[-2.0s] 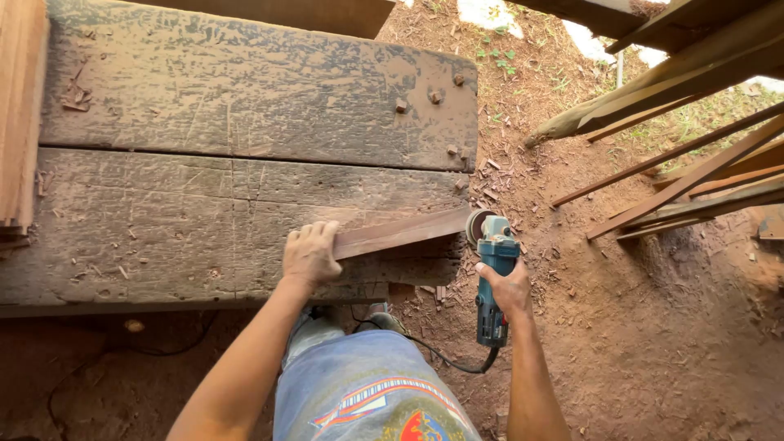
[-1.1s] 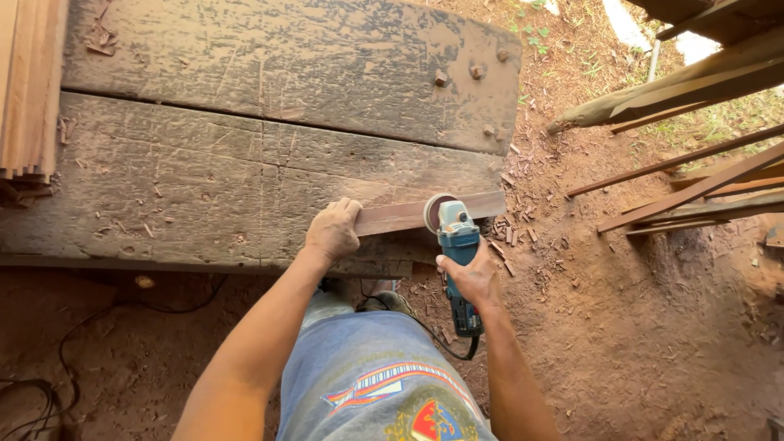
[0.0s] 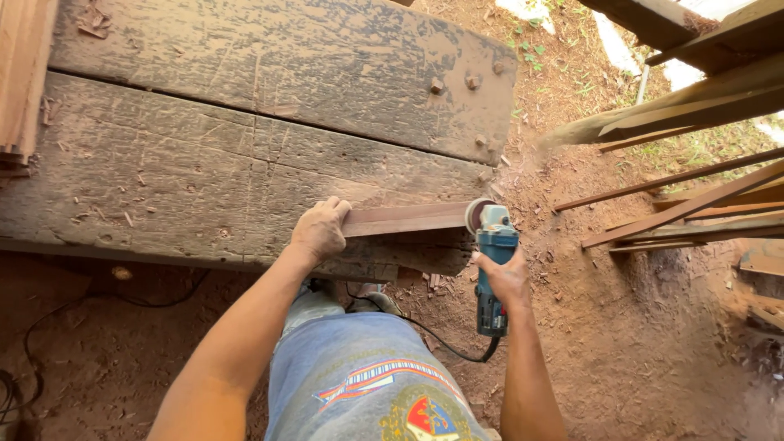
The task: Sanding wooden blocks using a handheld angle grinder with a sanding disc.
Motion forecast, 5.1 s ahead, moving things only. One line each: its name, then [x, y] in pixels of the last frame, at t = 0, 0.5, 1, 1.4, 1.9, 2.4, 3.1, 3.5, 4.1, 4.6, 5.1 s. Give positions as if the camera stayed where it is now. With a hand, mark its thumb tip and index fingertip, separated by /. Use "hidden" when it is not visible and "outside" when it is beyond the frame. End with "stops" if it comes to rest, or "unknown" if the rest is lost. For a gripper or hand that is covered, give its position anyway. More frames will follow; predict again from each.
blue angle grinder with sanding disc: [494, 263] [501, 265] [437, 259] [400, 259] [371, 259] [427, 263] [369, 258] [418, 258] [430, 262] [395, 264] [363, 267]
left hand: [334, 232]/[345, 216] [334, 245]/[327, 198] [340, 242]/[337, 212] stops
right hand: [466, 257]/[492, 247] [478, 259]/[502, 252] [412, 261]/[442, 240] [372, 259]/[411, 233] [343, 264]/[382, 234] [402, 263]/[433, 246] [341, 265]/[380, 234] [393, 260]/[424, 241] [405, 258]/[434, 248] [367, 263]/[405, 241] [336, 269]/[375, 239]

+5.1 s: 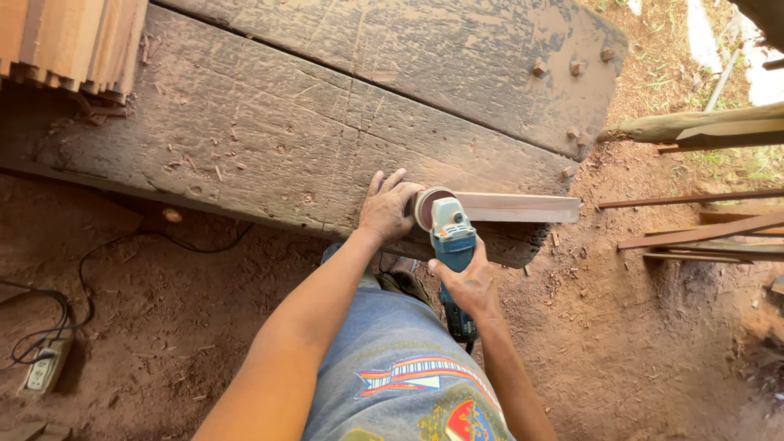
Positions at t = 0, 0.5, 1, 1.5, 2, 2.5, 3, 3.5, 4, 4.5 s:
blue angle grinder with sanding disc: [453, 260] [487, 261] [545, 266] [584, 284] [512, 263] [463, 248] [500, 245] [554, 270] [580, 276] [543, 253]
reddish wooden blocks held together: [499, 207] [491, 209] [483, 209] [480, 208] [471, 203] [478, 202] [472, 205] [456, 203] [484, 203] [477, 199]
left hand: [415, 217]/[420, 190] [404, 219]/[414, 192] [401, 217]/[411, 190] [409, 223]/[410, 173] [390, 216]/[412, 182] [405, 216]/[402, 163] [398, 215]/[400, 185] [395, 215]/[401, 182] [435, 228]/[444, 174] [428, 203]/[436, 184]
right hand: [429, 258]/[465, 232] [459, 257]/[492, 237] [520, 257]/[545, 249] [560, 265]/[578, 266] [483, 252]/[512, 240] [437, 258]/[466, 232] [473, 251]/[499, 232] [531, 260]/[553, 251] [558, 262]/[567, 257] [518, 248]/[538, 235]

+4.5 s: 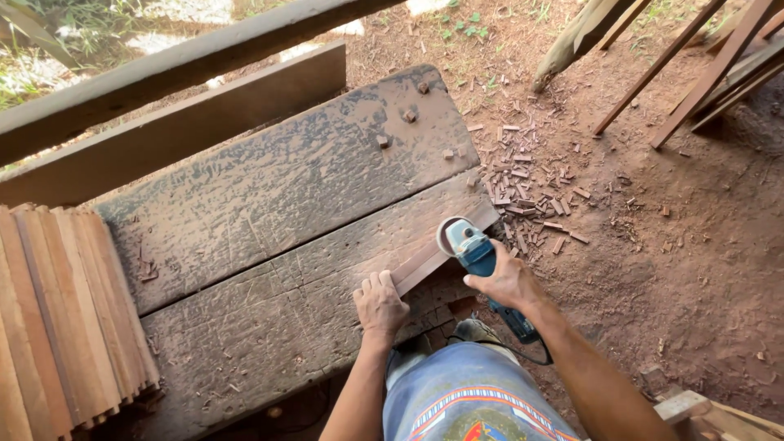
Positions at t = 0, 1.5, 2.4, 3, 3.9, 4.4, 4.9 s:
blue angle grinder with sanding disc: [483, 268] [437, 294] [275, 302] [291, 338] hidden hidden hidden
reddish wooden blocks held together: [434, 254] [429, 266] [429, 266] [468, 259] [747, 332] outside outside
left hand: [394, 295]/[388, 277] [429, 388]/[428, 356] [295, 337]/[260, 321] [435, 294]/[407, 260] [647, 327]/[635, 340] [705, 288]/[687, 308] outside/[759, 282]
right hand: [465, 279]/[483, 248] [432, 285]/[429, 271] [525, 366]/[537, 357] [539, 388]/[545, 381] [684, 347]/[678, 329] [690, 341]/[674, 312] outside/[765, 298]

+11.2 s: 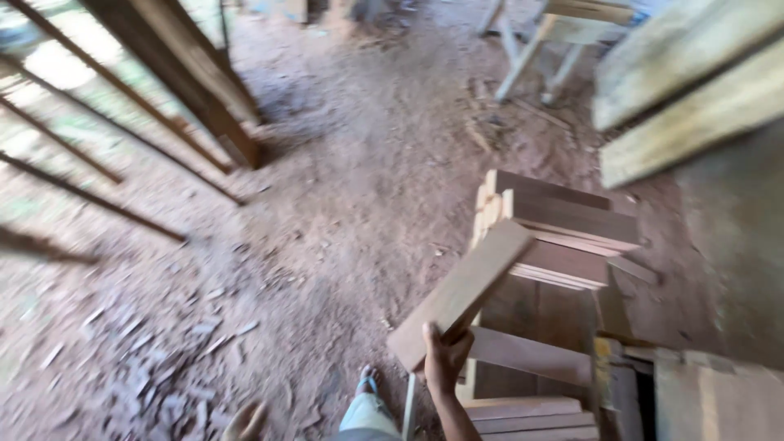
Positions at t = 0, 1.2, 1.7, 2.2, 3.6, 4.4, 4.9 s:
pair of reddish-brown wooden blocks: [461, 295] outside outside outside outside outside outside
left hand: [266, 406]/[263, 398] outside outside outside outside outside outside
right hand: [429, 327]/[446, 328] outside outside outside outside outside outside

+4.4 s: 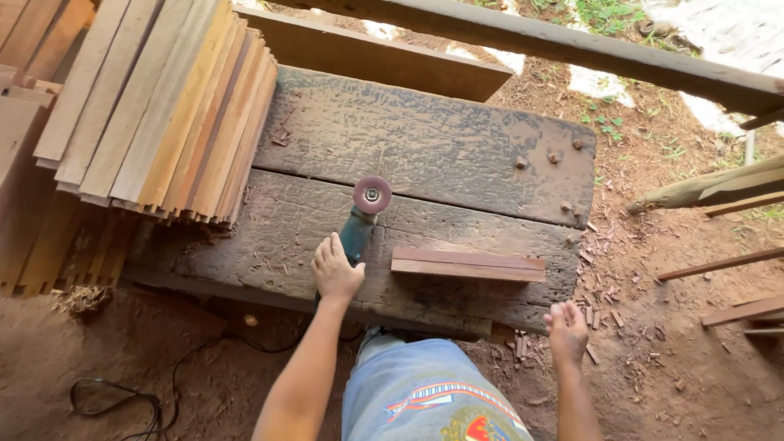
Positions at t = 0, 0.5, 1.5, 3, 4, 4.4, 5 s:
blue angle grinder with sanding disc: [354, 235] [366, 233] [629, 320] [573, 328] [487, 302] [491, 297] [569, 319]
pair of reddish-brown wooden blocks: [468, 266] [468, 266] [468, 266] [494, 269] stops
left hand: [363, 265]/[336, 235] [381, 267]/[375, 261] [552, 363]/[568, 355] [436, 268]/[445, 255] [428, 275]/[439, 244] [426, 272]/[434, 254] [424, 273]/[433, 257]
right hand: [556, 308]/[569, 301] [511, 320]/[516, 306] [686, 334]/[648, 295] [554, 318]/[586, 310] [478, 312]/[504, 286] [485, 309]/[510, 284] [559, 304]/[589, 299]

